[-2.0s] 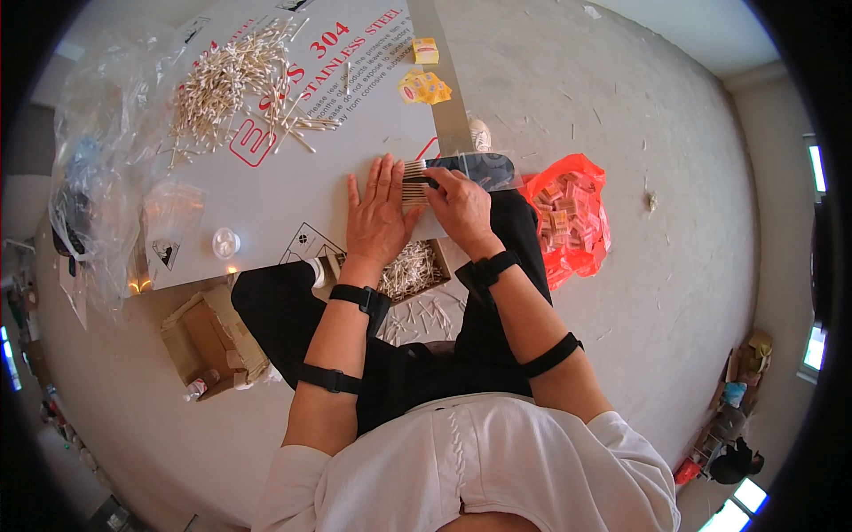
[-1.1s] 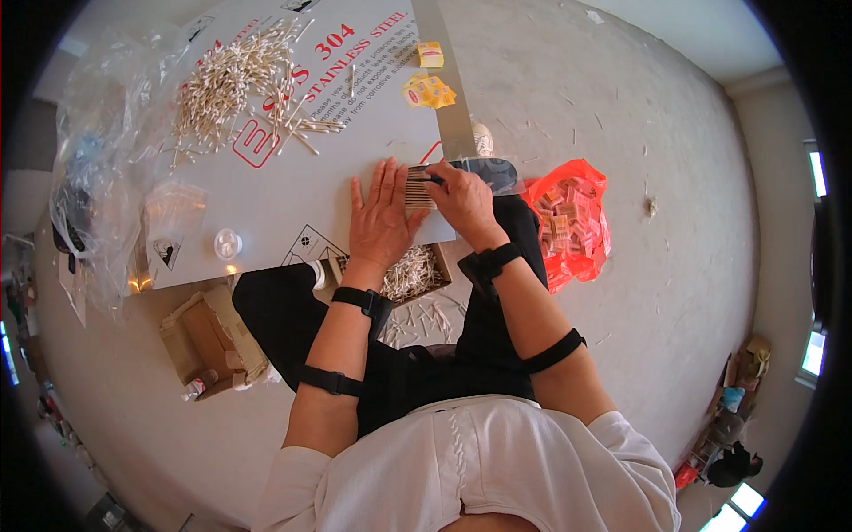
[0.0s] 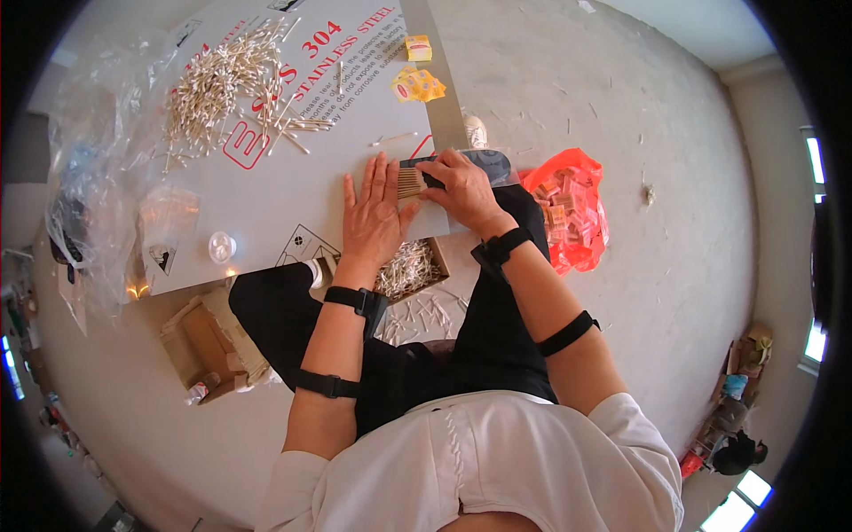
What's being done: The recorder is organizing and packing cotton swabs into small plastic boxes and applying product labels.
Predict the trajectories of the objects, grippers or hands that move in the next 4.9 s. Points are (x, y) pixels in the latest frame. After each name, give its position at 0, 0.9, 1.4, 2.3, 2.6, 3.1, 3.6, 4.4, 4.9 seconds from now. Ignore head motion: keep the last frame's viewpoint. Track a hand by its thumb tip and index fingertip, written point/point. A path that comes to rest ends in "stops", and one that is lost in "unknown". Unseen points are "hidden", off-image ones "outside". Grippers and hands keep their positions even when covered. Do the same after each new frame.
flat dark plate: (446, 168) (446, 168) (463, 169) (445, 175) (443, 174) (447, 174) (405, 178) (463, 172) (467, 173)
small clear plastic bag: (491, 166) (491, 166) (479, 168) (473, 182) (470, 179) (475, 181) (479, 184) (488, 166) (487, 166)
right hand: (426, 198)/(420, 164) (421, 197)/(415, 162) (477, 165)/(479, 165) (452, 157)/(455, 156) (460, 157)/(463, 149) (458, 155)/(467, 150) (456, 158)/(469, 154) (477, 173)/(481, 181) (473, 172)/(477, 181)

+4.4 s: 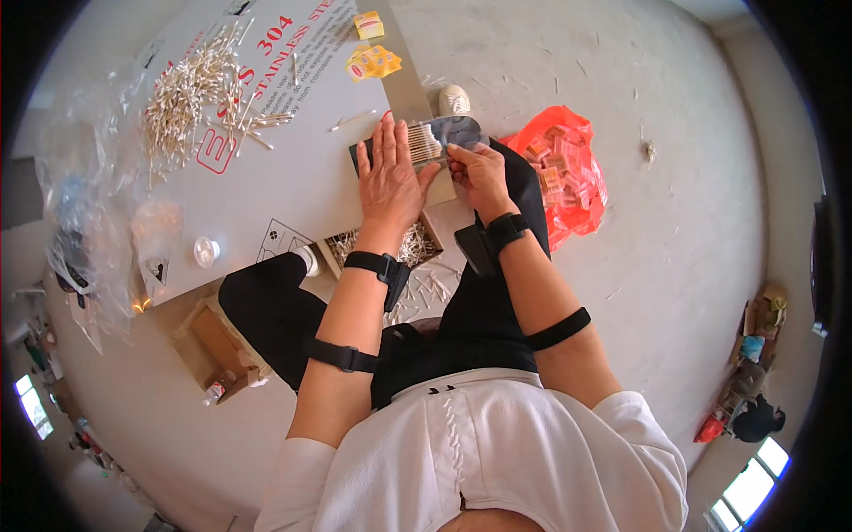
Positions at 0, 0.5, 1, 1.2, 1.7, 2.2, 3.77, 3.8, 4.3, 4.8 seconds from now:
flat dark plate: (421, 144) (421, 146) (421, 146) (413, 146) (416, 146) (417, 144) (406, 148) (403, 148) (414, 144) (404, 151)
small clear plastic bag: (457, 133) (456, 133) (456, 133) (451, 134) (446, 136) (440, 138) (436, 143) (434, 142) (453, 138) (453, 137)
right hand: (448, 142)/(454, 150) (445, 141)/(450, 151) (441, 142)/(444, 149) (449, 136)/(447, 146) (442, 133)/(439, 136) (448, 131)/(444, 139) (457, 130)/(451, 133) (463, 128)/(456, 129) (365, 167)/(363, 149) (348, 180)/(347, 173)

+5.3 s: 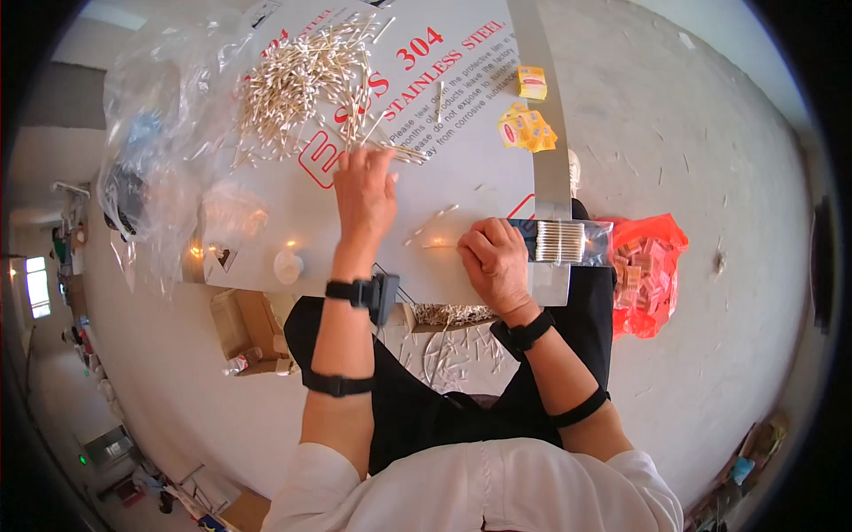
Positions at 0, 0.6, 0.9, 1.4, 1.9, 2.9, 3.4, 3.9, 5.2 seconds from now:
row of cotton swabs: (429, 231) (447, 226) (440, 231) (440, 231) (440, 231) (440, 231) (456, 229) stops
single cotton swab: (441, 102) (441, 102) (441, 102) (441, 102) (441, 102) (441, 102) (441, 102) (441, 102) (459, 121)
left hand: (393, 174)/(392, 161) (436, 211)/(431, 205) (390, 174)/(375, 174) (394, 216)/(404, 204) (396, 207)/(392, 200) (445, 239)/(411, 193) (411, 212)/(402, 182) (385, 153)/(358, 151) (434, 131)/(429, 126)
right hand: (466, 250)/(468, 244) (466, 250)/(469, 245) (464, 251)/(468, 246) (461, 249)/(461, 228) (457, 250)/(462, 219) (508, 219)/(514, 190) (493, 203)/(486, 175) (493, 227)/(489, 210) (479, 233)/(481, 213)

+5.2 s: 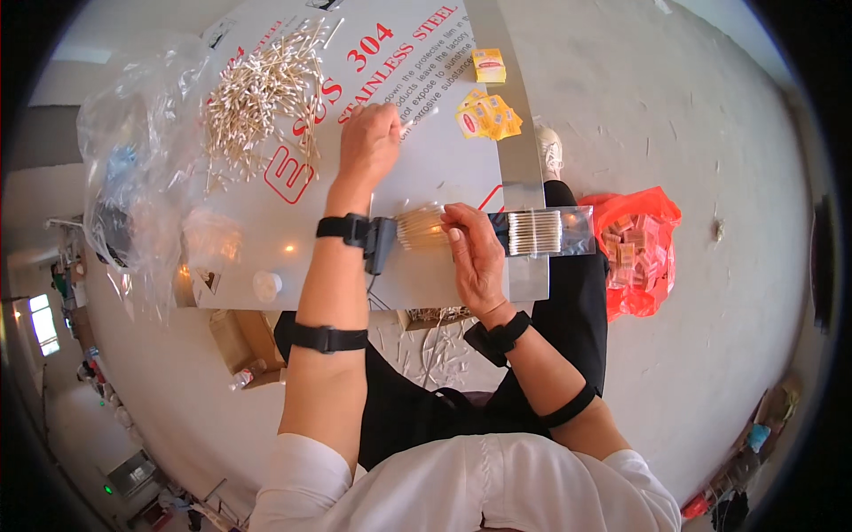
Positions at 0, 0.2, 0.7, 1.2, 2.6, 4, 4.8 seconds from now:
row of cotton swabs: (422, 227) (422, 227) (422, 227) (422, 227) (423, 224) (436, 238) (451, 230)
single cotton swab: (419, 117) (426, 184) hidden hidden hidden hidden hidden
left hand: (399, 129)/(393, 125) (401, 183)/(395, 180) (381, 239)/(369, 234) (368, 237)/(362, 235) (369, 197)/(365, 168) (405, 220)/(389, 183) (468, 290)/(442, 228)
right hand: (452, 231)/(452, 211) (456, 227)/(457, 210) (457, 225)/(453, 210) (455, 226)/(453, 210) (449, 187)/(446, 163) (468, 217)/(462, 191) (504, 220)/(489, 193)

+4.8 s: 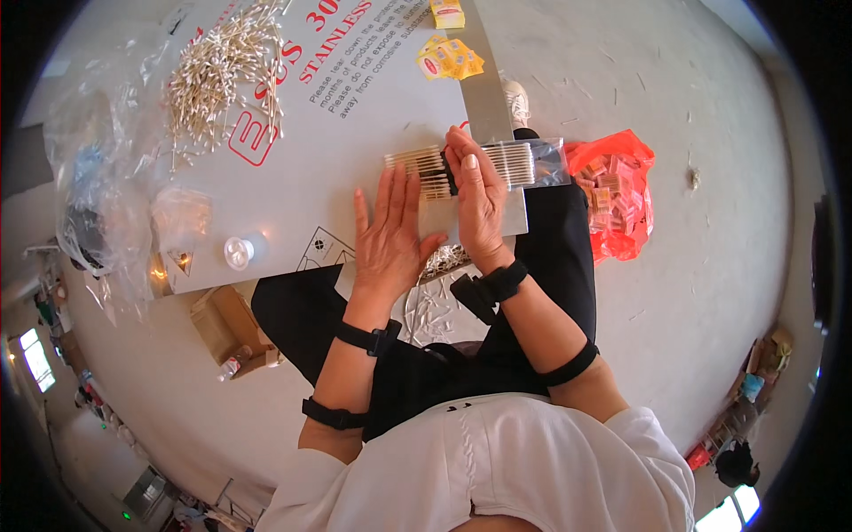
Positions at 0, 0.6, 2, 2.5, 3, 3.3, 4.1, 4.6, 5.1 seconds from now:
left hand: (443, 235)/(410, 172) (451, 228)/(408, 168) (414, 197)/(414, 189) (414, 190)/(411, 184) (424, 206)/(417, 163) (425, 175)/(397, 130) (362, 146)/(369, 121) (343, 193)/(343, 175) (399, 228)/(385, 199)
right hand: (472, 155)/(454, 133) (470, 155)/(452, 135) (470, 153)/(457, 138) (467, 155)/(456, 137) (467, 153)/(455, 139) (469, 150)/(453, 131) (452, 129)/(438, 112) (489, 210)/(477, 211) (475, 242)/(470, 245)

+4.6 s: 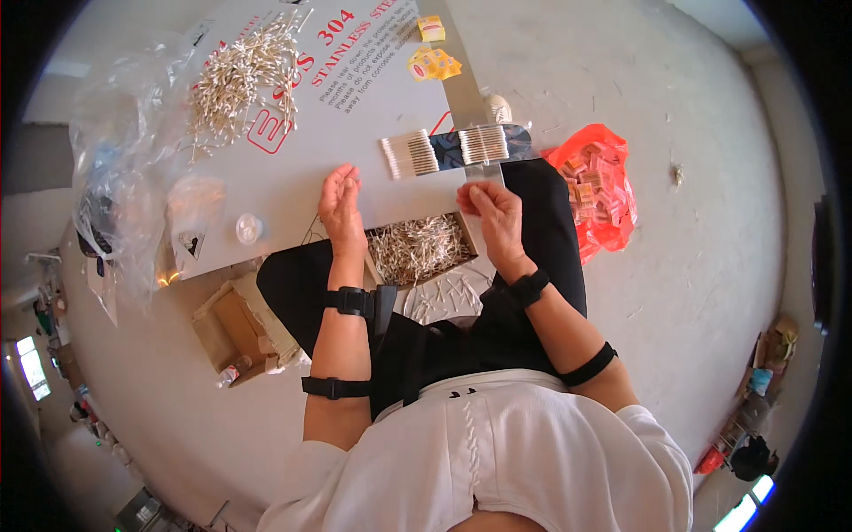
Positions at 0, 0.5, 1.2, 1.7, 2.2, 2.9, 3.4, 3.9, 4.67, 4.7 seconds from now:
row of cotton swabs: (409, 154) (409, 154) (419, 153) (421, 154) (421, 152) (423, 152) (422, 152) (422, 153) (425, 162) (425, 162)
left hand: (345, 176)/(345, 164) (394, 213)/(382, 186) (440, 190)/(409, 138) stops
right hand: (472, 187)/(462, 190) (462, 219)/(458, 224) (456, 177)/(454, 172) (443, 171)/(439, 169) (443, 171)/(441, 167) (441, 173)/(440, 166) (441, 170)/(438, 157) (440, 168)/(438, 156) (438, 149)/(434, 140) (438, 146)/(434, 137)

